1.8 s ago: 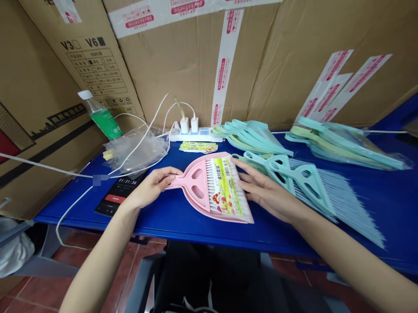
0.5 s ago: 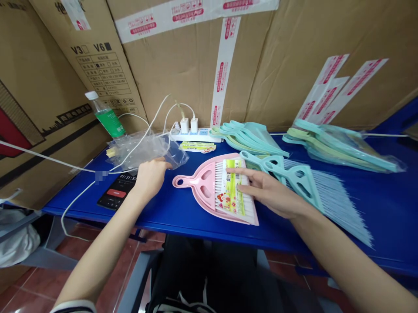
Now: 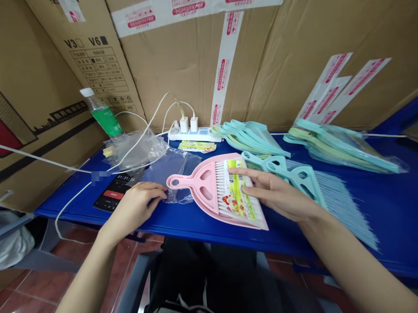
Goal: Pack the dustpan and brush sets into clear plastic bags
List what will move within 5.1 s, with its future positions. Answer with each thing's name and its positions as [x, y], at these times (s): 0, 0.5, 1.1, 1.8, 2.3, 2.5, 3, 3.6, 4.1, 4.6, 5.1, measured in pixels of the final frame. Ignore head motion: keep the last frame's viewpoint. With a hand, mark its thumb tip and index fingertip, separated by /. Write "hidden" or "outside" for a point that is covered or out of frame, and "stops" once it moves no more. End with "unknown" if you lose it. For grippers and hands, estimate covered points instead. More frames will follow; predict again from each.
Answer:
pink dustpan and brush set: [221, 189] [220, 183] [223, 183] [223, 183] [219, 185] [216, 185] [215, 185] [214, 187] [208, 189] [207, 190] [197, 187]
clear plastic bag: [168, 174] [164, 176] [165, 176] [166, 171] [170, 176] [170, 177] [170, 177] [180, 185] [187, 185] stops
yellow-green label card: [236, 189] [234, 182] [237, 182] [238, 183] [233, 185] [230, 185] [229, 185] [228, 186] [222, 190] [222, 191] [210, 189]
left hand: [160, 196]/[167, 201] [175, 185]/[168, 184] [176, 181]/[173, 181] [169, 173]/[173, 169] [186, 179]/[189, 172] [182, 177]/[185, 171] [178, 176]/[182, 169] [197, 186]/[204, 183] [165, 167]/[171, 167] [168, 176]/[169, 180] [161, 174]/[162, 179]
right hand: [236, 189]/[220, 170] [234, 181]/[223, 164] [236, 181]/[225, 165] [236, 181]/[225, 165] [232, 183]/[220, 167] [231, 184]/[221, 168] [232, 185]/[219, 167] [232, 186]/[218, 170] [228, 191]/[215, 174] [225, 191]/[212, 173] [223, 189]/[212, 178]

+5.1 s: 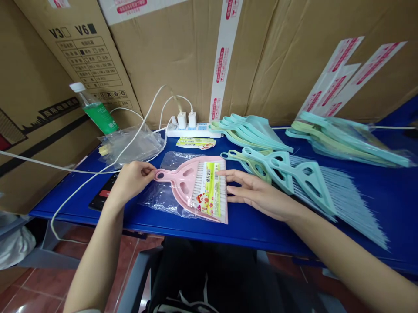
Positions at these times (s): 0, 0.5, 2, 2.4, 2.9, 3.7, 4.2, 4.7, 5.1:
pink dustpan and brush set: [195, 186] [180, 185] [188, 182] [189, 183] [189, 182] [185, 181] stops
clear plastic bag: [182, 184] [184, 188] [194, 186] stops
yellow-green label card: [209, 188] [199, 187] [200, 180] [201, 179] [200, 179] [196, 179] stops
left hand: [158, 173]/[159, 178] [140, 169]/[143, 174] [168, 183]/[180, 182] [168, 183]/[181, 183] [148, 176]/[164, 165] [149, 175]/[163, 164] [152, 176]/[165, 166] [155, 175]/[164, 164] [156, 175]/[164, 164]
right hand: [223, 188]/[211, 176] [220, 194]/[209, 183] [207, 209]/[199, 188] [209, 206]/[196, 189] [215, 198]/[203, 187] [216, 196]/[206, 182] [214, 197]/[205, 183] stops

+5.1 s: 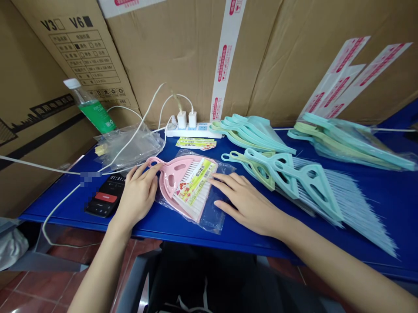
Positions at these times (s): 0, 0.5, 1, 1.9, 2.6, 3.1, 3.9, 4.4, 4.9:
pink dustpan and brush set: [185, 183] [185, 183] [186, 183] [185, 183] [189, 182] [194, 177] [201, 181] stops
clear plastic bag: [194, 190] [194, 190] [194, 190] [194, 189] [196, 192] [201, 191] [205, 197] stops
yellow-green label card: [197, 181] [197, 181] [197, 180] [194, 181] [197, 182] [201, 180] [203, 188] stops
left hand: [155, 177]/[163, 165] [155, 177]/[164, 165] [155, 178]/[164, 165] [154, 178]/[164, 166] [181, 203]/[184, 178] [169, 197]/[184, 204] [169, 192]/[173, 198] [171, 186]/[177, 187] [179, 202]/[187, 202]
right hand: [213, 199]/[206, 183] [214, 196]/[206, 186] [216, 194]/[205, 183] [212, 200]/[198, 187] [216, 197]/[202, 184] [226, 205]/[212, 206] [245, 200]/[221, 192] [247, 190]/[228, 197] [234, 205]/[228, 205]

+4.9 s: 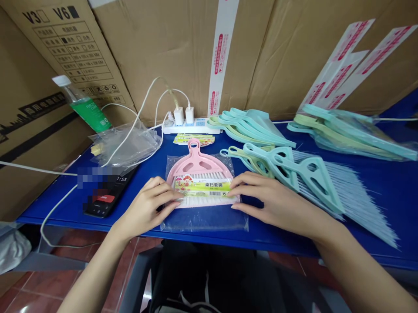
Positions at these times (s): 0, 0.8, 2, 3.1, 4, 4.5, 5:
clear plastic bag: [202, 192] [206, 193] [207, 194] [207, 195] [207, 189] [205, 182] [206, 182]
left hand: [177, 201]/[185, 200] [178, 204]/[186, 208] [173, 206]/[180, 213] [168, 209]/[172, 218] [172, 206]/[177, 212] [173, 196]/[174, 200] [179, 195]/[176, 195]
right hand: [232, 202]/[226, 202] [238, 201]/[234, 212] [238, 206]/[242, 220] [228, 203]/[240, 209] [227, 205]/[217, 203] [230, 205]/[231, 209] [230, 195]/[234, 204]

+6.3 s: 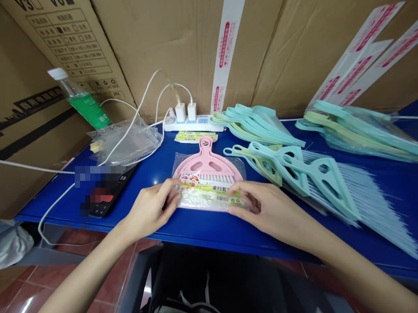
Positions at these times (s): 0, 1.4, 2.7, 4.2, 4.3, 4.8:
left hand: [176, 194]/[180, 193] [178, 194]/[175, 194] [169, 190]/[170, 191] [177, 193]/[189, 192] [185, 196]/[200, 190] [198, 195]/[214, 194]
right hand: [228, 204]/[230, 202] [240, 199]/[243, 192] [242, 197]/[231, 200] [234, 188]/[243, 199] [231, 189]/[241, 197] [225, 191]/[219, 197]

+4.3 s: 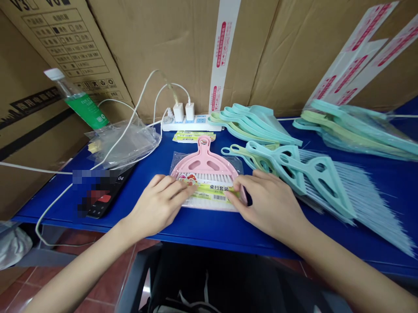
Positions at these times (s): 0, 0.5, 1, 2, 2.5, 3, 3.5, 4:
left hand: [182, 196]/[197, 190] [196, 194]/[211, 193] [176, 187]/[191, 189] [153, 182]/[172, 192] [154, 183]/[171, 193] [156, 184]/[175, 190] [159, 184]/[172, 192] [159, 185]/[169, 194]
right hand: [228, 188]/[238, 197] [222, 190]/[216, 196] [230, 194]/[215, 190] [239, 193]/[234, 198] [238, 189]/[242, 200] [236, 188]/[235, 196] [240, 188]/[242, 194] [239, 186]/[239, 190]

